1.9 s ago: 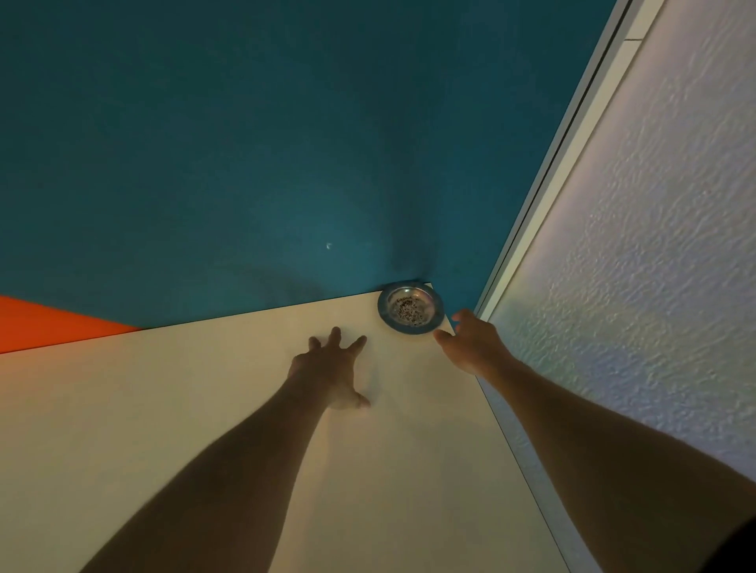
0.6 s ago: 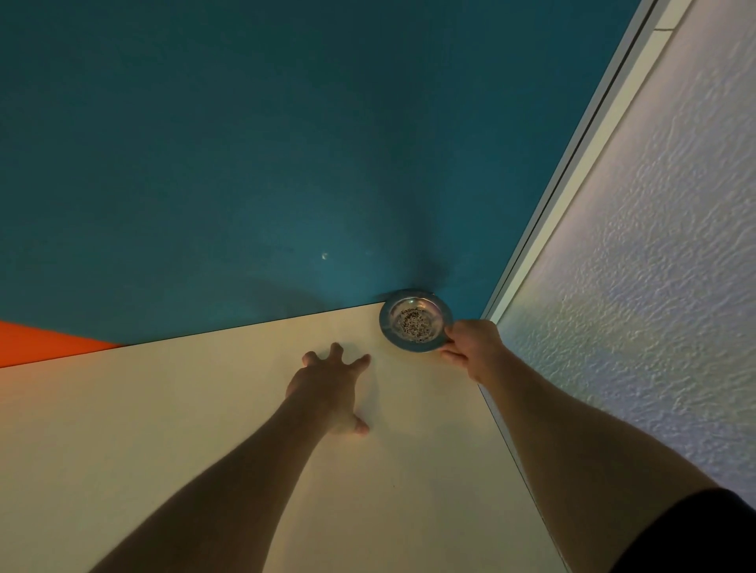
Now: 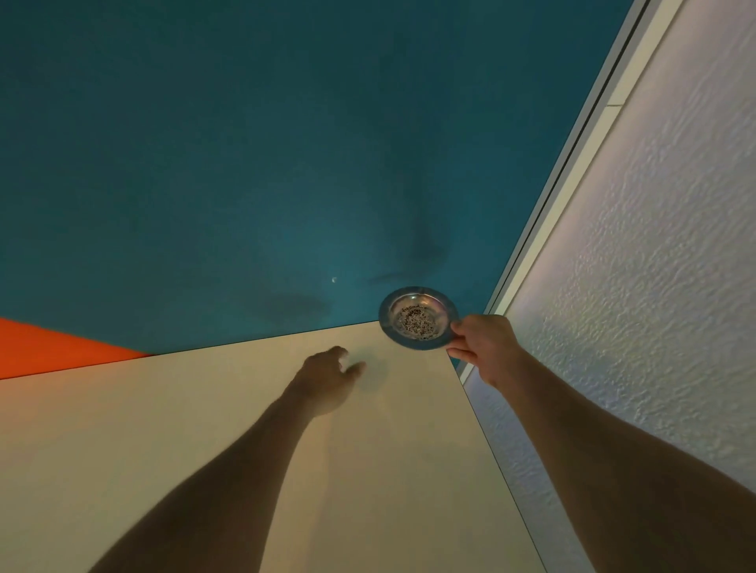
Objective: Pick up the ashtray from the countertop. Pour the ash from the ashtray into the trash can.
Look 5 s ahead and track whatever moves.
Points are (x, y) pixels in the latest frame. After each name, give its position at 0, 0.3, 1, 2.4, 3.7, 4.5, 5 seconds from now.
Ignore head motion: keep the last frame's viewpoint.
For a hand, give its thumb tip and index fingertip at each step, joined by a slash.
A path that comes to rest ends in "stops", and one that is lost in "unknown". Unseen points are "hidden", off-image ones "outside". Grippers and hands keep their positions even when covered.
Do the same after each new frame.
round metal ashtray: (418, 318) (410, 304) (332, 285) hidden outside outside outside
left hand: (364, 364)/(346, 354) (335, 292)/(344, 323) (232, 248)/(241, 291) unknown
right hand: (456, 328)/(458, 330) (451, 312)/(452, 314) (424, 298)/(415, 301) unknown

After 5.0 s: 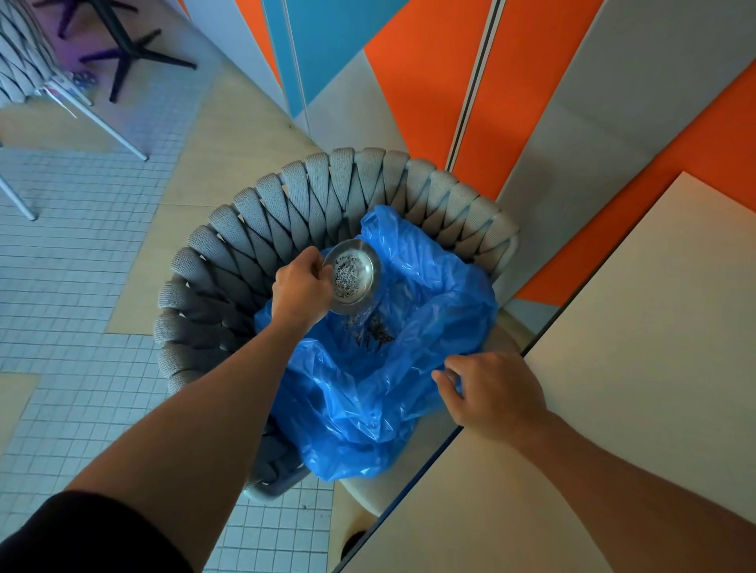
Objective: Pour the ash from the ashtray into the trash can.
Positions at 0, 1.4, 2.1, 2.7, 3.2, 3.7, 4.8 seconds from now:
round metal ashtray: (351, 276) (363, 269) (370, 271) (363, 266) (346, 258) (370, 258) (372, 268)
left hand: (328, 266)/(321, 276) (335, 272)/(335, 275) (333, 285)/(340, 281) (337, 274)/(336, 276) (314, 262)/(312, 272) (349, 295)/(357, 278) (344, 305)/(359, 284)

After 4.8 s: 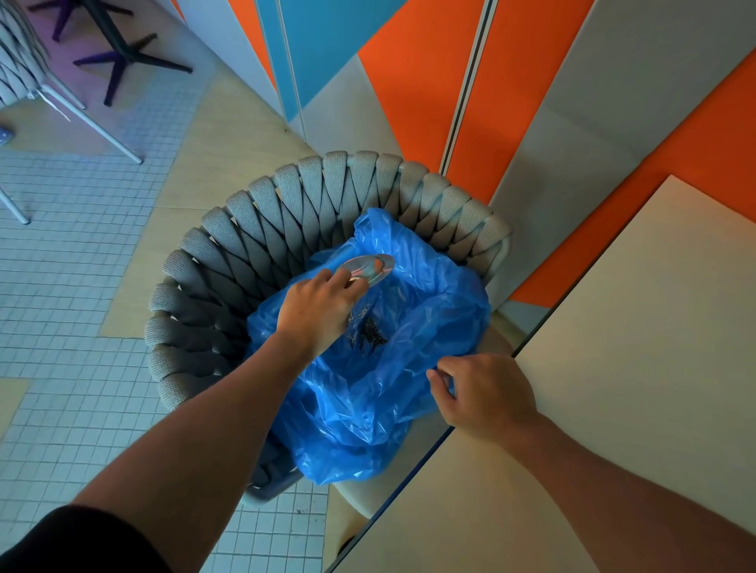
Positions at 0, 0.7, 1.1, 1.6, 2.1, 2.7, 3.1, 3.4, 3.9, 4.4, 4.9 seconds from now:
round metal ashtray: (364, 271) (355, 269) (343, 261) (360, 269) (363, 265) (362, 266) (361, 278) (369, 263) (368, 258) (354, 266) (340, 275)
left hand: (336, 307)/(350, 286) (341, 278)/(336, 285) (331, 270)/(326, 278) (336, 301)/(349, 282) (334, 299)/(345, 282) (335, 297)/(349, 277) (335, 307)/(352, 286) (334, 299)/(346, 282) (334, 293)/(344, 278) (336, 284)/(333, 286) (316, 286)/(315, 291)

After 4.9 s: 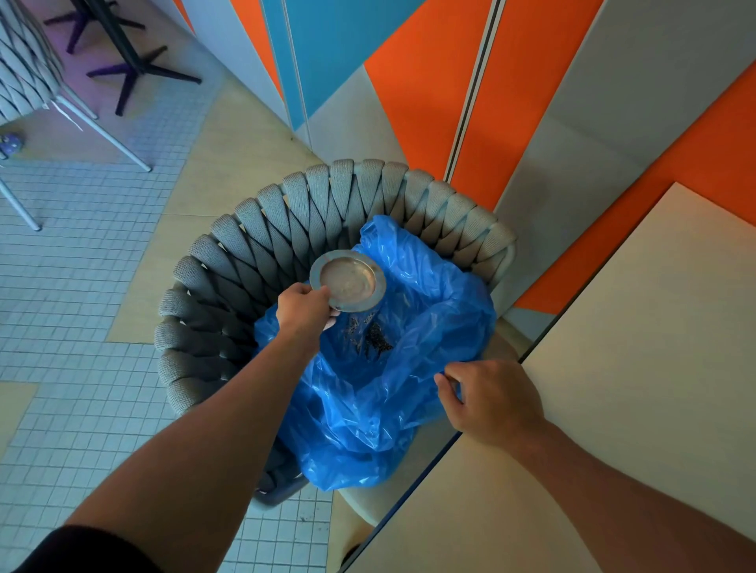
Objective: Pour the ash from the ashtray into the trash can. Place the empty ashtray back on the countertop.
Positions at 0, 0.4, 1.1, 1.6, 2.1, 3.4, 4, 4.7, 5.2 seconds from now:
round metal ashtray: (347, 281) (374, 281) (557, 301) outside outside outside outside outside outside
left hand: (323, 292)/(323, 297) (343, 289)/(345, 295) (501, 302)/(503, 314) outside outside outside outside outside outside
right hand: (439, 375)/(464, 395) (440, 374)/(463, 391) (645, 304)/(609, 325) outside outside outside outside outside outside

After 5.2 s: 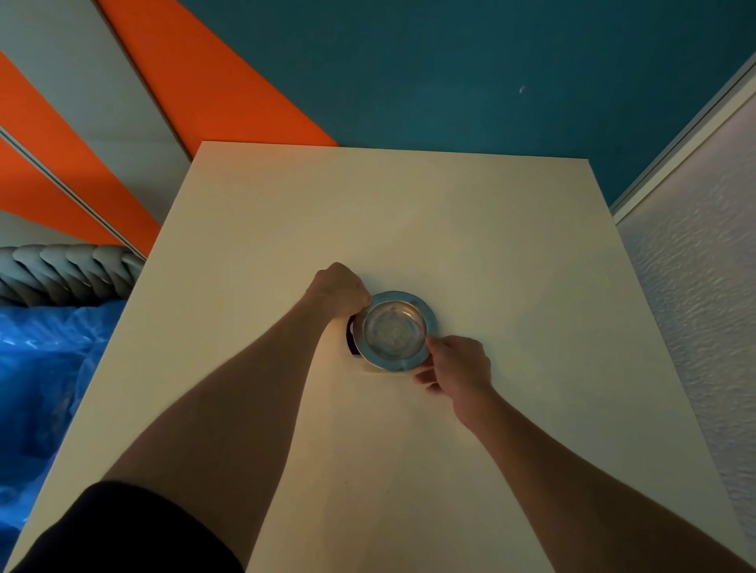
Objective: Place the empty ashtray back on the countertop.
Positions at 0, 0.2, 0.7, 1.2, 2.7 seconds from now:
left hand: (362, 296)/(359, 299) (352, 306)/(356, 306) (344, 321)/(343, 322) (339, 323)/(341, 325) (353, 319)/(348, 326)
right hand: (431, 333)/(423, 349) (435, 323)/(427, 338) (427, 306)/(425, 323) (420, 303)/(419, 320) (420, 296)/(431, 319)

